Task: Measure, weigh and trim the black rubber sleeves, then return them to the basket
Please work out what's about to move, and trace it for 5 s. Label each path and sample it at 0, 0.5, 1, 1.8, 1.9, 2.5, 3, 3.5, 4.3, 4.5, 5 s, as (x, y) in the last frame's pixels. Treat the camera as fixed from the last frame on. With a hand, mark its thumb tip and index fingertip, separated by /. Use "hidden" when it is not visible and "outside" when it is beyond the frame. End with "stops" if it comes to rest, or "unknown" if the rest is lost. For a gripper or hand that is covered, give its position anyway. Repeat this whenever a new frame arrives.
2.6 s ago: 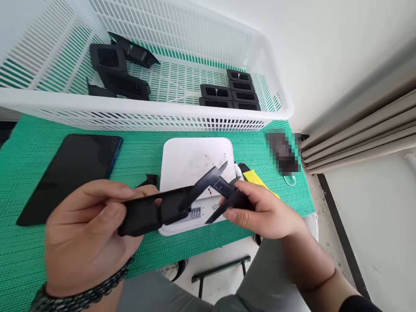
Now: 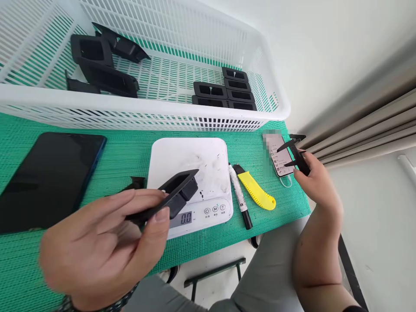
black rubber sleeve: (172, 194) hidden hidden outside outside outside outside outside outside outside outside
black digital caliper: (296, 155) (243, 187) (268, 221) (280, 291) (279, 292) outside outside outside outside outside outside
right hand: (294, 171)/(288, 154) (239, 208)/(242, 209) (263, 254)/(264, 257) outside outside outside outside outside outside outside unknown

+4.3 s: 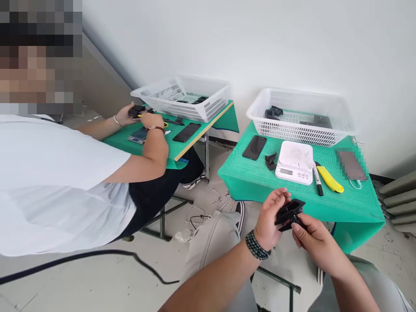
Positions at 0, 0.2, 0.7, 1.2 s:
black rubber sleeve: (289, 212) (294, 207) (293, 204) (289, 199)
black digital caliper: (296, 221) (297, 216) (287, 225) (320, 217)
left hand: (286, 193)/(285, 190) (286, 195)/(292, 188) (289, 193)/(293, 185) (285, 187)/(289, 177)
right hand: (293, 220)/(301, 239) (291, 218)/(299, 237) (293, 228)/(297, 244) (320, 237)/(301, 216)

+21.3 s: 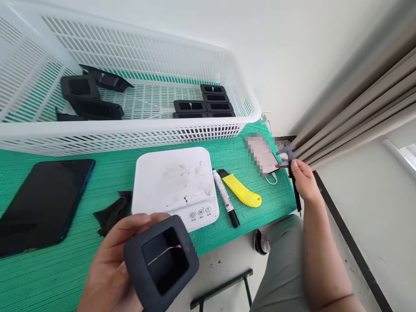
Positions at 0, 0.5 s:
black digital caliper: (291, 159) (282, 154)
right hand: (290, 160)/(286, 173) (282, 156)/(277, 167)

